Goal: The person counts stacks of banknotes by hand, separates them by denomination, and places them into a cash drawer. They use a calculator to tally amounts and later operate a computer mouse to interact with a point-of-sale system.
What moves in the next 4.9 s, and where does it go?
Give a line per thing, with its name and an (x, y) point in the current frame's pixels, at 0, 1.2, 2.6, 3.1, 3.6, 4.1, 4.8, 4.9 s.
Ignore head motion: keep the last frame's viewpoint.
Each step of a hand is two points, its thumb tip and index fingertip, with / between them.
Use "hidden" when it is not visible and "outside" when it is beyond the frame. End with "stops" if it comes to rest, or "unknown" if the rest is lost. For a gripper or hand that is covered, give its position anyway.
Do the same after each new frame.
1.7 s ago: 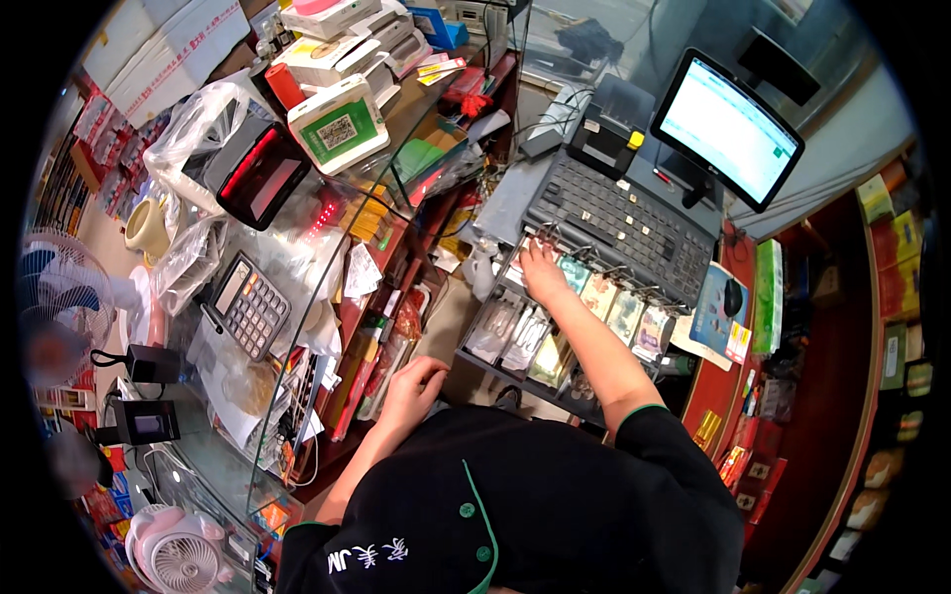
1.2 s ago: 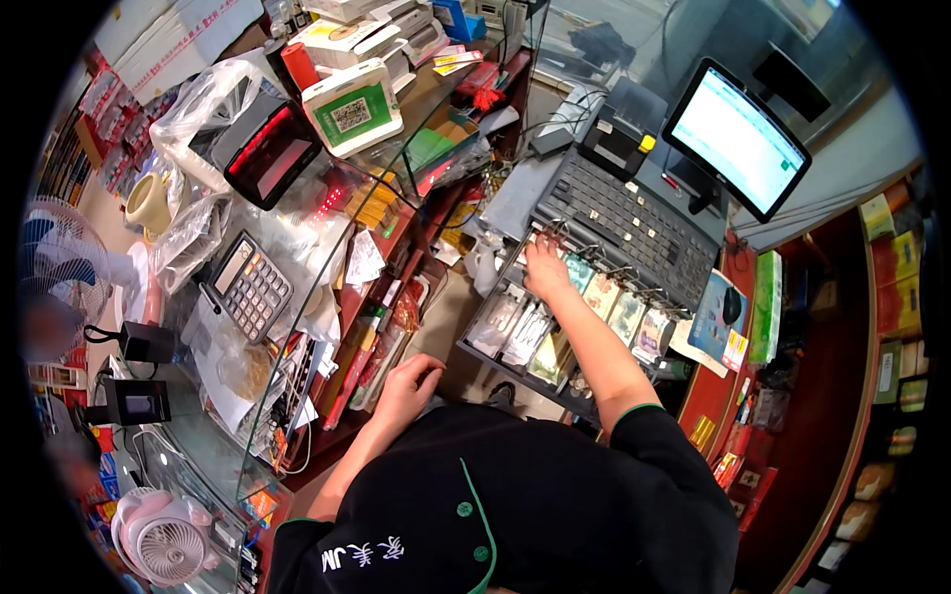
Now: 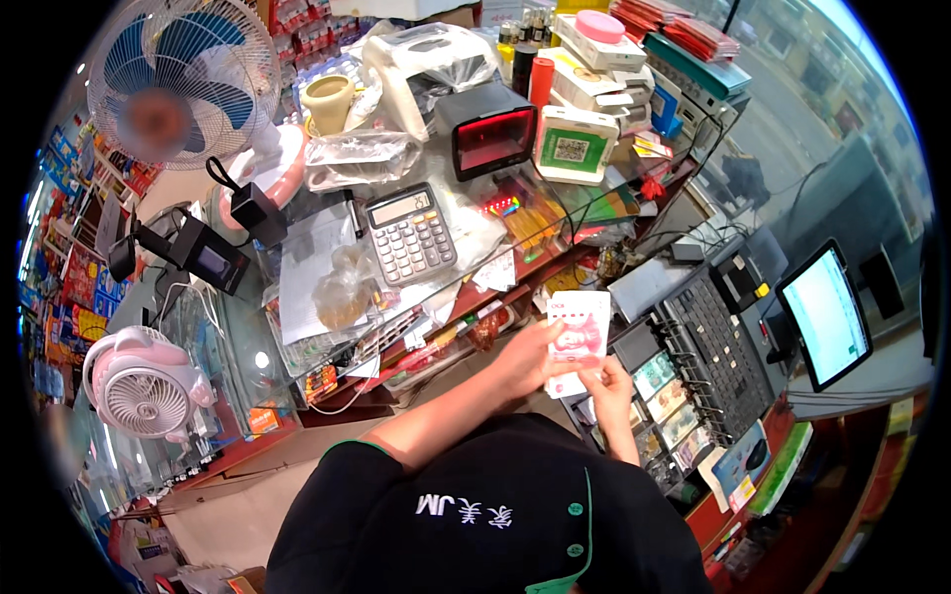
red 100-yuan banknotes: (576, 336) (563, 343) (564, 349) (625, 350) (638, 351) (628, 339) stops
left hand: (561, 322)/(581, 325) (548, 329)/(554, 332) (570, 346)/(571, 362) (557, 355)/(554, 370) (462, 309)/(464, 321) (302, 248)/(311, 268) (331, 256)/(329, 271) (330, 257)/(328, 273)
right hand: (581, 372)/(583, 365) (594, 334)/(602, 342) (577, 355)/(594, 341) (631, 358)/(634, 348) (646, 343)/(653, 343) (460, 296)/(459, 258) (407, 292)/(412, 256) (404, 300)/(408, 264)

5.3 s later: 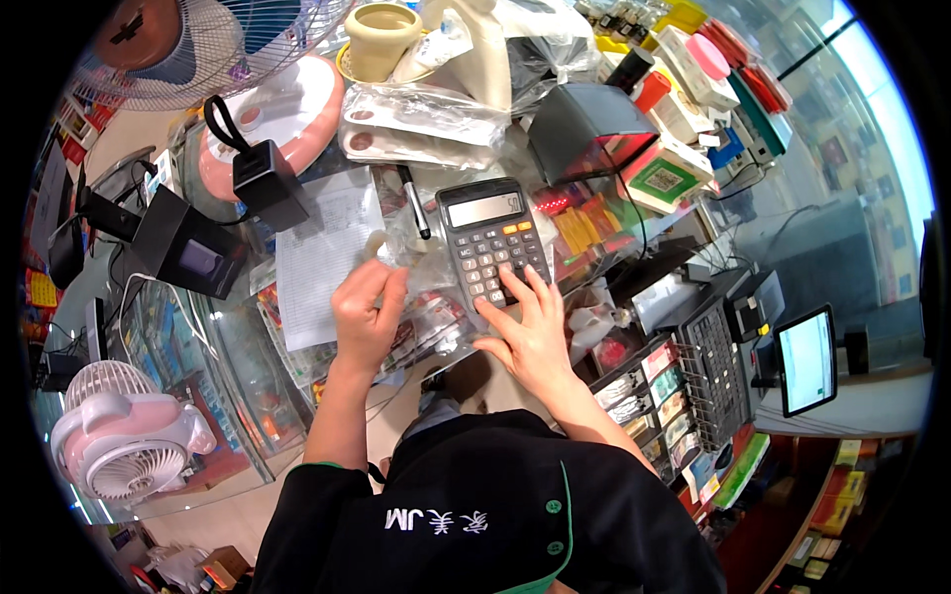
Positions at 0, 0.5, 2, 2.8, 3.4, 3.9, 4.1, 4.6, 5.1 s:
left hand: (403, 273)/(394, 290) (403, 275)/(395, 290) (406, 280)/(396, 293) (410, 286)/(400, 302) (412, 291)/(401, 306) (414, 294)/(405, 306) (413, 293)/(403, 306) (495, 348)/(492, 363) (604, 391)/(590, 394)
right hand: (482, 346)/(484, 304) (538, 314)/(550, 284) (513, 301)/(524, 269) (498, 315)/(505, 283) (486, 314)/(495, 278) (535, 316)/(548, 284) (550, 316)/(566, 286) (599, 398)/(610, 386) (649, 466)/(654, 460)

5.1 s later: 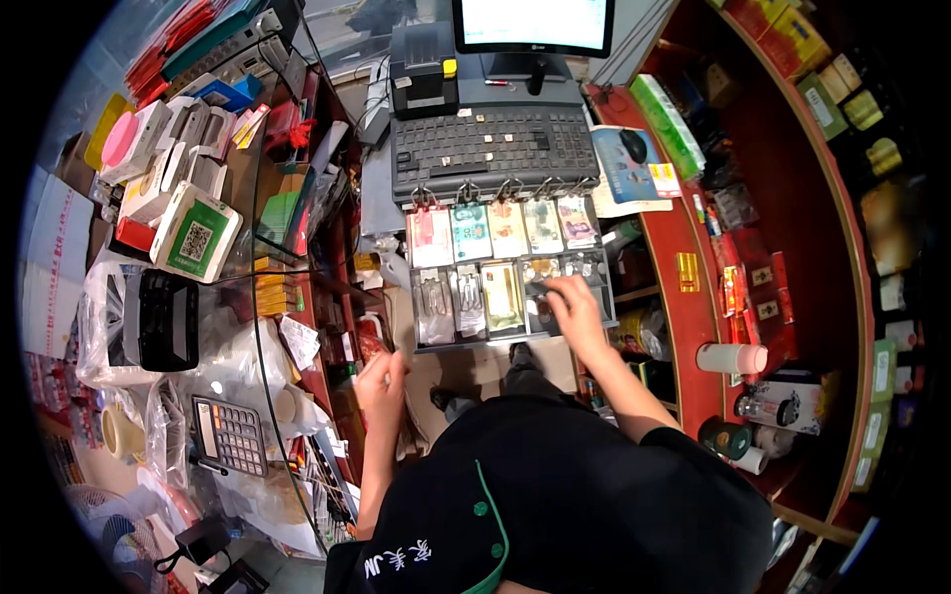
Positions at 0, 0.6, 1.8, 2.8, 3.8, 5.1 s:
bunch of mixed blue and purple banknotes: (542, 226) (538, 224) (537, 236) (532, 246) (501, 278) (519, 286)
left hand: (397, 356)/(398, 370) (476, 316)/(485, 336) (513, 263)/(524, 273) (517, 254)/(522, 249) (495, 284)/(492, 276) (505, 291)/(510, 285)
right hand: (553, 295)/(550, 284) (545, 248)/(526, 219) (542, 228)/(553, 225) (555, 285)/(561, 275) (536, 251)/(527, 221) (568, 242)/(566, 232)

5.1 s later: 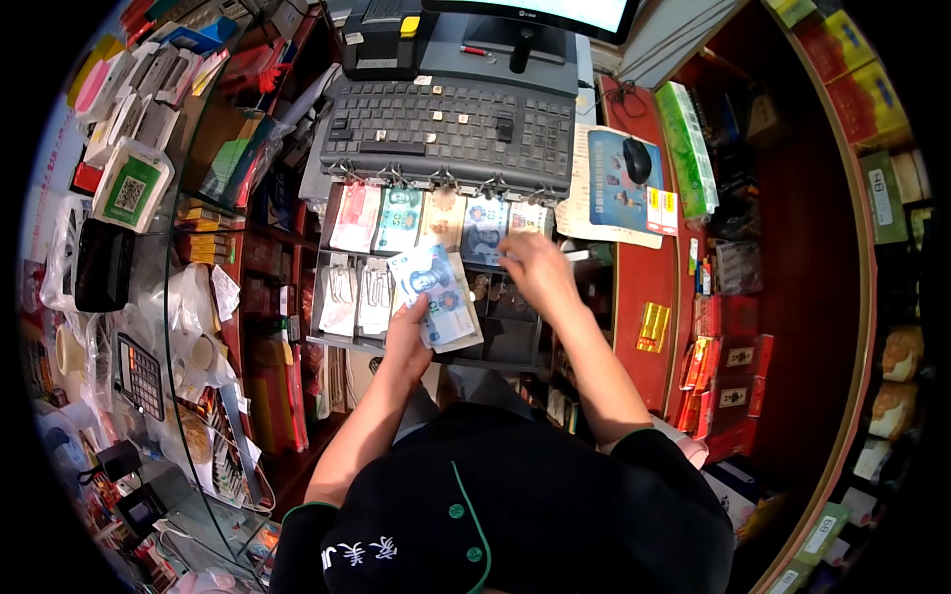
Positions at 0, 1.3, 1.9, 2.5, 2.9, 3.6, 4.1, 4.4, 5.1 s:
bunch of mixed blue and purple banknotes: (435, 296) (395, 327) (362, 328) (340, 340) (346, 343) (320, 344) (305, 342) (307, 335) (312, 329)
green 1-yuan banknote: hidden hidden (406, 298) (406, 298) (406, 298) (407, 298) (409, 298) (398, 314) (371, 327)
left hand: (423, 295)/(434, 288) (376, 326)/(386, 314) (346, 330)/(354, 317) (329, 343)/(335, 330) (334, 346)/(340, 334) (307, 347)/(315, 335) (288, 342)/(302, 333) (291, 334)/(306, 326) (298, 330)/(311, 320)
right hand: (506, 260)/(506, 247) (468, 296)/(473, 294) (460, 323)/(460, 318) (449, 327)/(449, 321) (425, 324)/(415, 318) (427, 326)/(422, 317) (438, 288)/(444, 286) (423, 334)/(424, 330) (417, 311)/(426, 316)

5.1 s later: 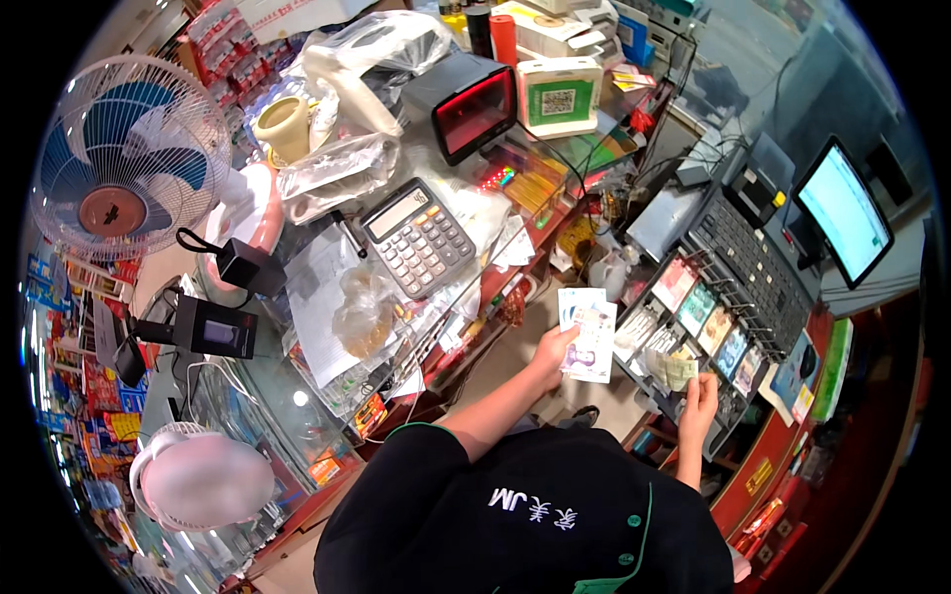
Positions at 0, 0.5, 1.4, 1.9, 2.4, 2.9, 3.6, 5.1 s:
bunch of mixed blue and purple banknotes: (587, 334) (581, 335) (628, 358) (622, 368) (632, 373) (642, 385) (616, 375) (324, 334)
green 1-yuan banknote: (673, 370) (679, 353) (632, 376) (624, 382) (633, 386) (643, 397) (614, 385) (330, 335)
left hand: (577, 326)/(587, 326) (566, 328)/(576, 327) (615, 367)/(624, 368) (614, 374)/(623, 375) (623, 377)/(629, 379) (633, 380)/(637, 386) (617, 375)/(628, 369) (371, 396)/(355, 377)
right hand: (695, 378)/(693, 385) (688, 366)/(689, 371) (620, 405)/(624, 399) (684, 415)/(686, 410) (667, 423)/(678, 418) (667, 400)/(669, 396) (640, 379)/(648, 386) (454, 344)/(449, 322)

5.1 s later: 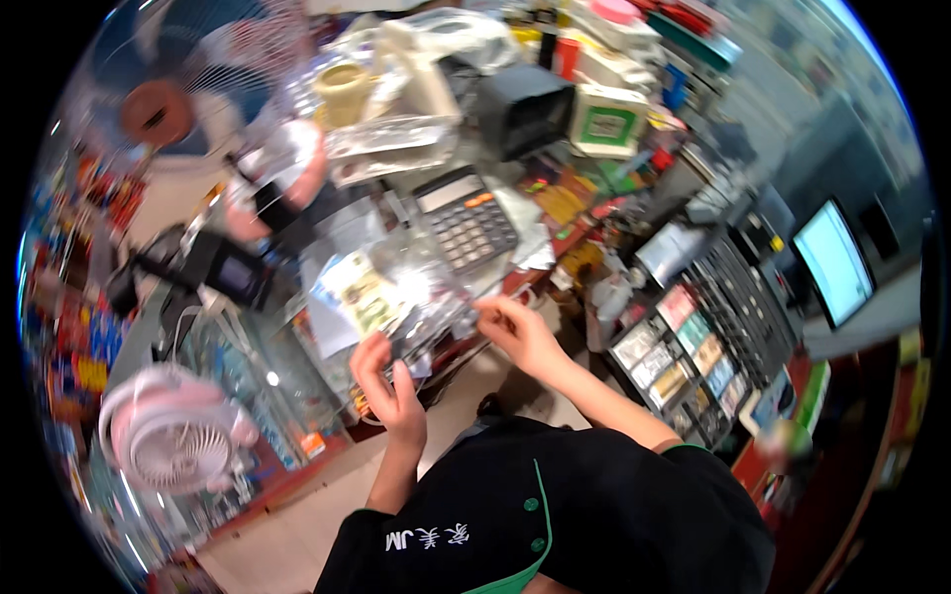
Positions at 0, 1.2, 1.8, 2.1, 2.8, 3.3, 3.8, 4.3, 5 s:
cash drawer: (682, 368) (705, 335) stops
left hand: (396, 365)/(384, 343) (660, 357)/(661, 362) (684, 384)/(683, 386) (681, 383)/(678, 388) (686, 400)/(683, 401) (665, 399)/(661, 400) (661, 400)/(657, 402) (661, 402)/(657, 404) (672, 405)/(668, 406)
right hand: (483, 327)/(480, 306) (707, 357)/(702, 352) (705, 373)/(698, 369) (715, 383)/(708, 381) (764, 400)/(777, 391) stops

